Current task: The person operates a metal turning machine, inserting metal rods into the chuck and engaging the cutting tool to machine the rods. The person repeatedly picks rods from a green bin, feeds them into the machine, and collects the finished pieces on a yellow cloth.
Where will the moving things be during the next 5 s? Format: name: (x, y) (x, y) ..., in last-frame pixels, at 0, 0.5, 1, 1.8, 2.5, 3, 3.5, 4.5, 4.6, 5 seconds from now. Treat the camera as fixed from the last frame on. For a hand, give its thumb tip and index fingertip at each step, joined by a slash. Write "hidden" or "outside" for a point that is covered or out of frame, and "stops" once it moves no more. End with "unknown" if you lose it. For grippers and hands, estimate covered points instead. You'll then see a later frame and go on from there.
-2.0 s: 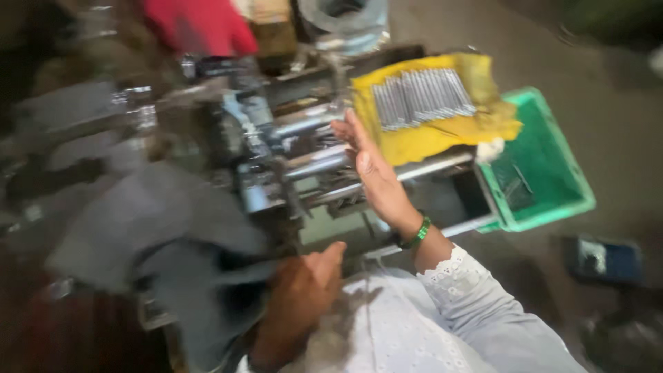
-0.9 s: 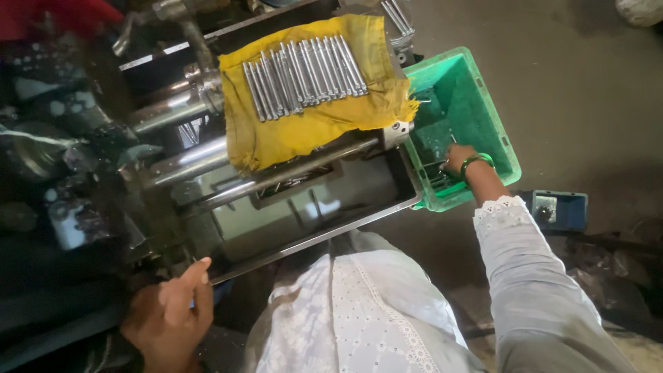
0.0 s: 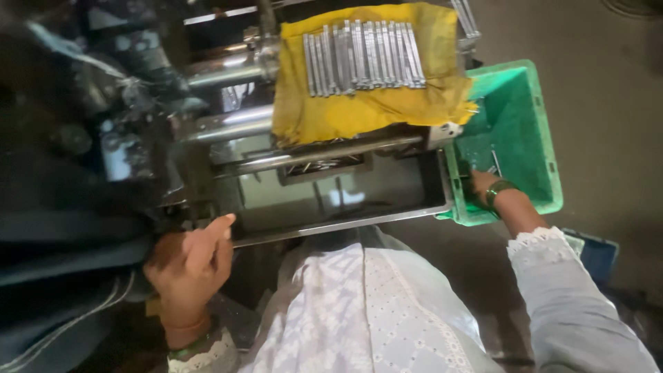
shiny steel rod: hidden hidden hidden hidden (361, 80) (398, 69) (413, 105) (350, 99) (333, 98) (256, 75)
left hand: (222, 227)/(230, 222) (219, 232)/(227, 228) (216, 239)/(223, 231) (222, 249)/(225, 235) (230, 260)/(232, 238) (232, 263)/(235, 241) (232, 259)/(235, 244) (236, 261)/(239, 243) (235, 262)/(236, 246) (226, 263)/(228, 248)
right hand: (461, 187)/(464, 184) (460, 198)/(460, 195) (469, 188)/(469, 186) (529, 134)/(526, 120) (369, 110)/(368, 83) (421, 74)/(416, 68) (409, 130)/(400, 110) (348, 111)/(351, 104) (328, 113)/(329, 100) (250, 90)/(246, 80)

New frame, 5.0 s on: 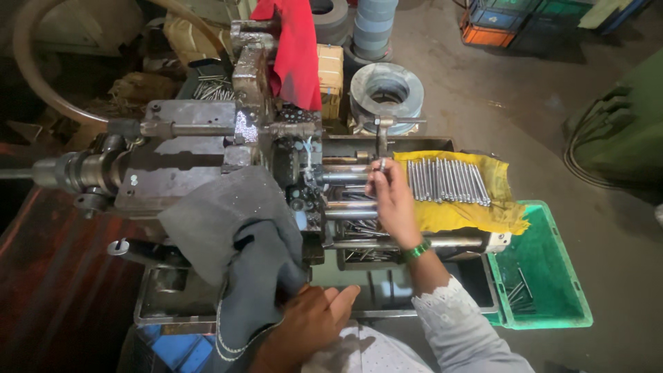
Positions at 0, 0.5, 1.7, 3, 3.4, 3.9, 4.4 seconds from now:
shiny steel rod: (382, 167) (365, 172) (347, 171) hidden hidden hidden (326, 167)
right hand: (377, 176)/(374, 169) (356, 178)/(356, 175) (347, 176)/(345, 171) (311, 167)/(315, 171) (312, 169)/(318, 174) (360, 165)/(361, 162) (344, 164)/(337, 160)

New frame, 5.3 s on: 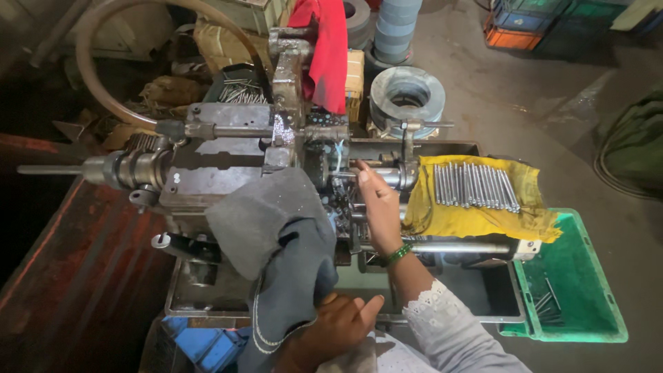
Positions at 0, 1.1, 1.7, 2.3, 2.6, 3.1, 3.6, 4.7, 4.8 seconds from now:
right hand: (364, 176)/(358, 165) (364, 198)/(345, 176) (363, 200)/(343, 175) stops

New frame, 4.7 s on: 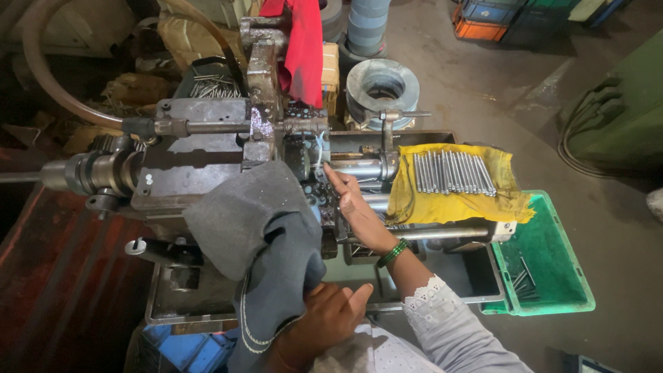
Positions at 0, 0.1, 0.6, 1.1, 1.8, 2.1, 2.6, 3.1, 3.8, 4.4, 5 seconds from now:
shiny steel rod: hidden hidden hidden hidden hidden (420, 164) (381, 168) (377, 166) (373, 168) stops
right hand: (347, 196)/(326, 166) (346, 196)/(325, 166) (355, 191)/(335, 165) (415, 166)/(426, 157) (413, 167)/(424, 156) (417, 168)/(424, 153) (377, 175)/(377, 157) (374, 173)/(371, 158) (368, 178)/(365, 159) stops

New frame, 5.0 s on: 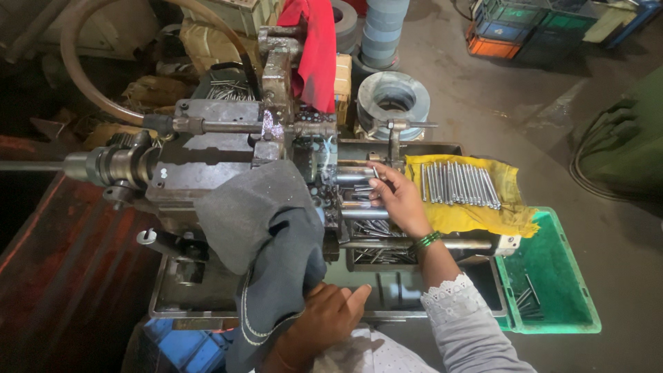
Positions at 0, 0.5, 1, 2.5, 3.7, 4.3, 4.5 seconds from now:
right hand: (372, 182)/(369, 165) (373, 183)/(369, 170) (372, 183)/(367, 172) (330, 167)/(333, 167) (348, 168)/(354, 174) (340, 166)/(348, 176) (363, 168)/(365, 173)

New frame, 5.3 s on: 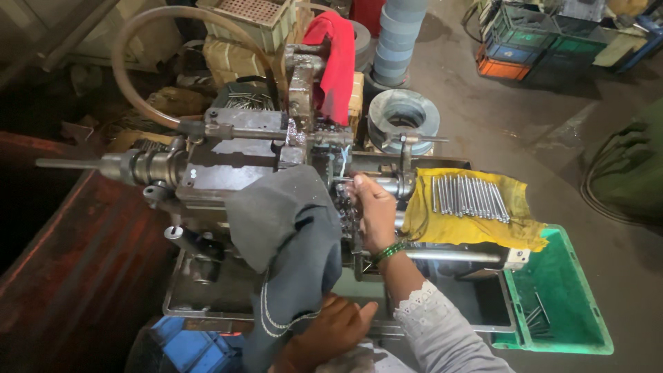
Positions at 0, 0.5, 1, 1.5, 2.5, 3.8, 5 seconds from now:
shiny steel rod: (344, 179) (353, 180) stops
left hand: (366, 315)/(372, 303) (367, 319)/(375, 304) (370, 318)/(368, 313) (373, 318)/(360, 321) (373, 317)/(357, 322) (371, 319)/(363, 312) (369, 319)/(370, 306)
right hand: (359, 179)/(352, 174) (364, 189)/(345, 177) (374, 198)/(349, 181) (374, 200)/(349, 181) (371, 202)/(349, 181) stops

